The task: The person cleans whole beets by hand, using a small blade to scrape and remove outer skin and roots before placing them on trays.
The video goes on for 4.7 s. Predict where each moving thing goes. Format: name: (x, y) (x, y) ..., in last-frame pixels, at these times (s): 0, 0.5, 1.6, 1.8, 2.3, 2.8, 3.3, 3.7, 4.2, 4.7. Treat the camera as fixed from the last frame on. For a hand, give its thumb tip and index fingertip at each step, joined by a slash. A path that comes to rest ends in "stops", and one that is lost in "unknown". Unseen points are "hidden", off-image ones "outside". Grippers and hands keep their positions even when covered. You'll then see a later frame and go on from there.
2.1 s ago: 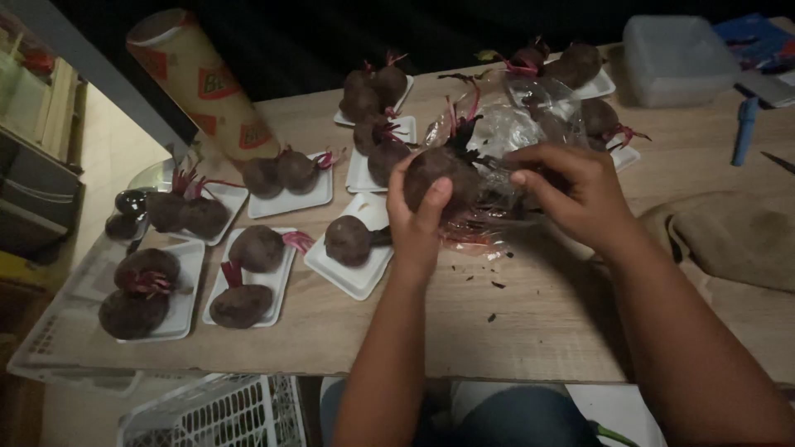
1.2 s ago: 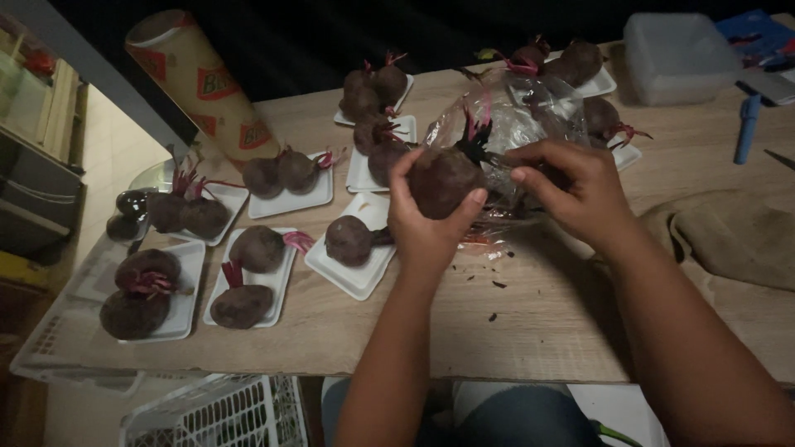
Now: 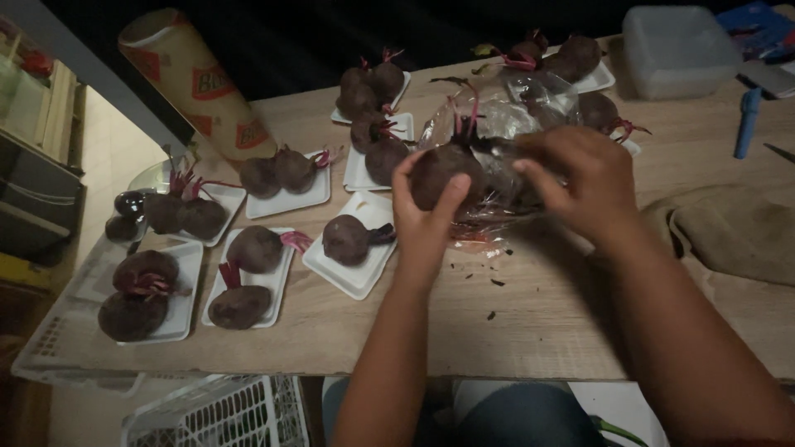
large beet with pink stems: (446, 178) (445, 174) (450, 176) (416, 180) (514, 240) (466, 196) (458, 180) stops
small metal blade: (503, 147) (504, 151) (511, 152) (517, 133) (488, 154) (534, 134) (512, 157) (510, 152) (522, 130) (508, 153)
left hand: (469, 182)/(426, 156) (473, 191)/(421, 146) (497, 200)/(424, 145) (451, 197)/(385, 155) (469, 239)/(533, 196) (490, 235)/(443, 156) (478, 200)/(437, 150) (473, 197)/(443, 156) (485, 191)/(438, 153) (499, 202)/(430, 149)
right hand: (515, 163)/(524, 146) (517, 163)/(515, 146) (522, 155)/(516, 145) (533, 148)/(542, 133) (510, 178)/(522, 148) (542, 147)/(552, 131) (524, 169)/(521, 152) (523, 162)/(522, 150) (532, 143)/(546, 125) (520, 161)/(519, 149)

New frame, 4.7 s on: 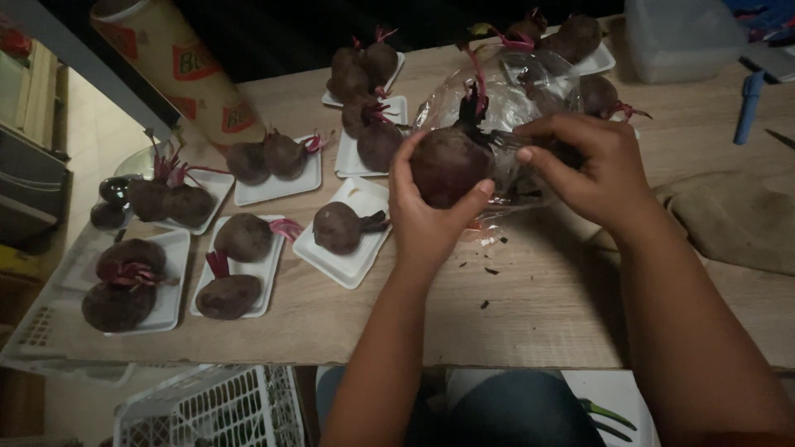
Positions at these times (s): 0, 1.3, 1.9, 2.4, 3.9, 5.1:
left hand: (495, 191)/(424, 135) (485, 190)/(419, 133) (478, 183)/(414, 133) (459, 172)/(419, 133) (482, 184)/(418, 129) (487, 186)/(419, 135)
right hand: (518, 148)/(517, 135) (501, 154)/(506, 135) (516, 148)/(515, 131) (514, 150)/(509, 135) (517, 154)/(520, 140) (499, 157)/(511, 141)

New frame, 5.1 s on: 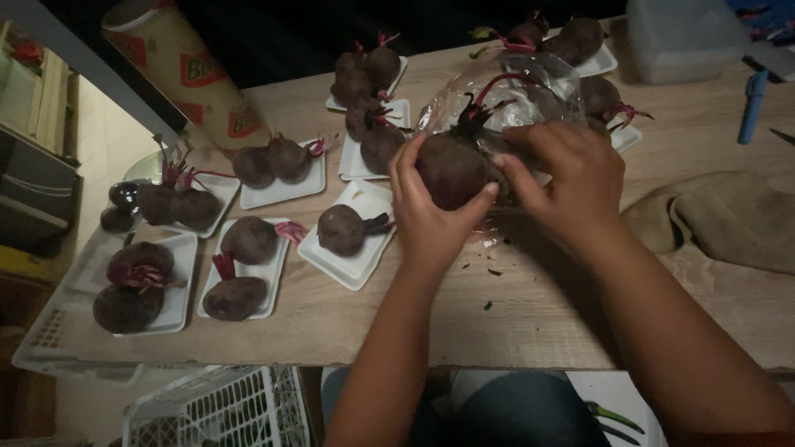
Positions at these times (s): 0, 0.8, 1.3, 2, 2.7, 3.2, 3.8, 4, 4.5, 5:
left hand: (489, 187)/(422, 137) (495, 187)/(417, 137) (489, 186)/(414, 136) (477, 185)/(406, 139) (480, 184)/(411, 138) (480, 185)/(414, 139) (479, 186)/(411, 139) (477, 185)/(409, 139) (480, 185)/(413, 137) (473, 190)/(422, 139)
right hand: (501, 158)/(513, 142) (519, 152)/(517, 139) (513, 157)/(509, 142) (510, 152)/(508, 140) (527, 137)/(516, 148) (525, 139)/(514, 148) (513, 154)/(512, 142) (511, 157)/(512, 144) (513, 155)/(510, 144) (514, 147)/(517, 134)

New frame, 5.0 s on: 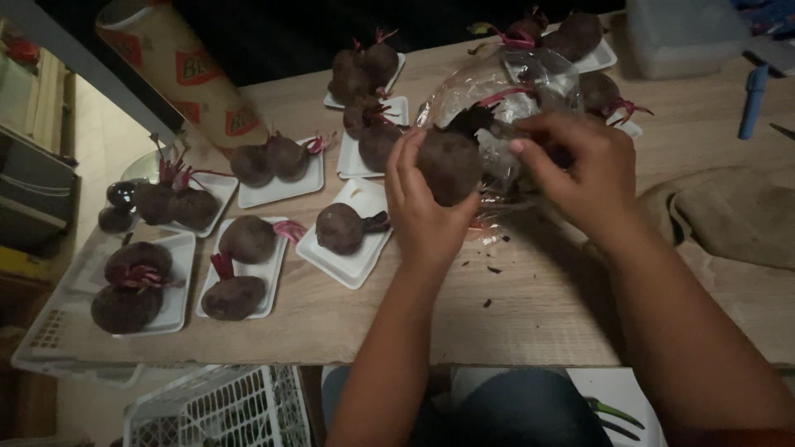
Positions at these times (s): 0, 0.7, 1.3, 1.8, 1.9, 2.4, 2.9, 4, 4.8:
small metal blade: (504, 129) (516, 120) (504, 136) (502, 153) (496, 161) (506, 140) (503, 146) (496, 143) (500, 130)
left hand: (472, 187)/(421, 136) (468, 185)/(410, 132) (463, 175)/(400, 133) (478, 183)/(411, 142) (497, 187)/(412, 140) (489, 190)/(429, 140) (488, 184)/(416, 136) (493, 187)/(416, 134) (496, 191)/(422, 138)
right hand: (513, 144)/(516, 130) (523, 134)/(531, 118) (518, 151)/(525, 136) (516, 168)/(513, 147) (507, 170)/(502, 156) (519, 144)/(515, 138) (516, 159)/(516, 143) (503, 158)/(503, 140) (508, 152)/(512, 128)

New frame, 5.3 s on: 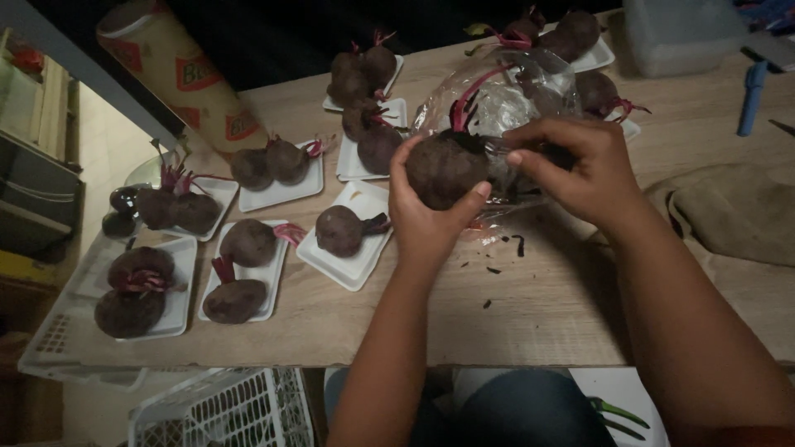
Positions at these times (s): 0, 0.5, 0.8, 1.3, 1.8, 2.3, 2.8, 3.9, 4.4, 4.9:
large beet with pink stems: (446, 170) (436, 153) (430, 163) (444, 164) (445, 168) (442, 168) (441, 167) (439, 166) (438, 166) (448, 168)
small metal blade: (498, 144) (513, 123) (512, 131) (511, 132) (499, 138) (507, 128) (497, 137) (505, 143) (496, 142) (502, 134)
left hand: (492, 188)/(422, 138) (441, 176)/(407, 135) (467, 196)/(403, 146) (491, 187)/(420, 137) (492, 189)/(418, 135) (485, 186)/(411, 135) (482, 184)/(413, 136) (474, 184)/(406, 138) (470, 181)/(411, 135) (484, 186)/(420, 135)
right hand: (510, 152)/(507, 141) (525, 130)/(528, 119) (523, 137)/(522, 120) (522, 140)/(522, 123) (513, 149)/(511, 135) (527, 129)/(518, 134) (517, 137)/(507, 137) (520, 146)/(516, 139) (505, 156)/(509, 137) (515, 148)/(517, 134)

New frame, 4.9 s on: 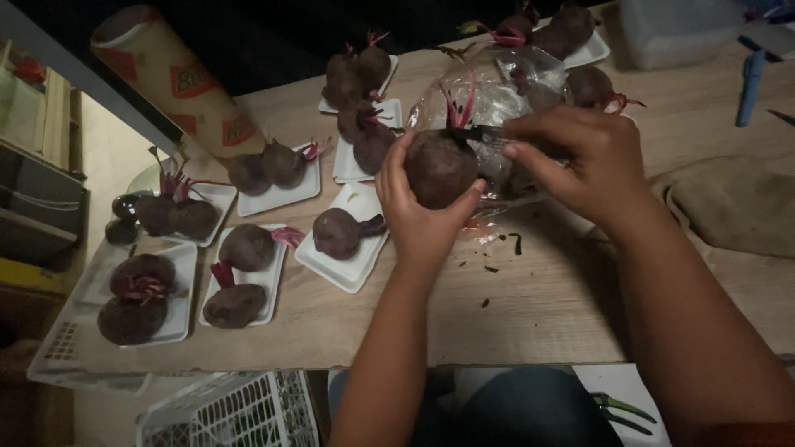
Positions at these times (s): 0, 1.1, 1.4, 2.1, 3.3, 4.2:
small metal blade: (493, 133) (492, 142) (493, 143) (518, 127) (515, 127) (509, 119)
left hand: (478, 185)/(411, 136) (486, 188)/(407, 135) (487, 194)/(424, 139) (456, 202)/(424, 131) (481, 187)/(420, 130) (483, 188)/(414, 135)
right hand: (506, 147)/(509, 132) (505, 148)/(505, 136) (506, 149)/(503, 137) (525, 137)/(528, 121) (524, 131)/(523, 126) (531, 118)/(536, 153)

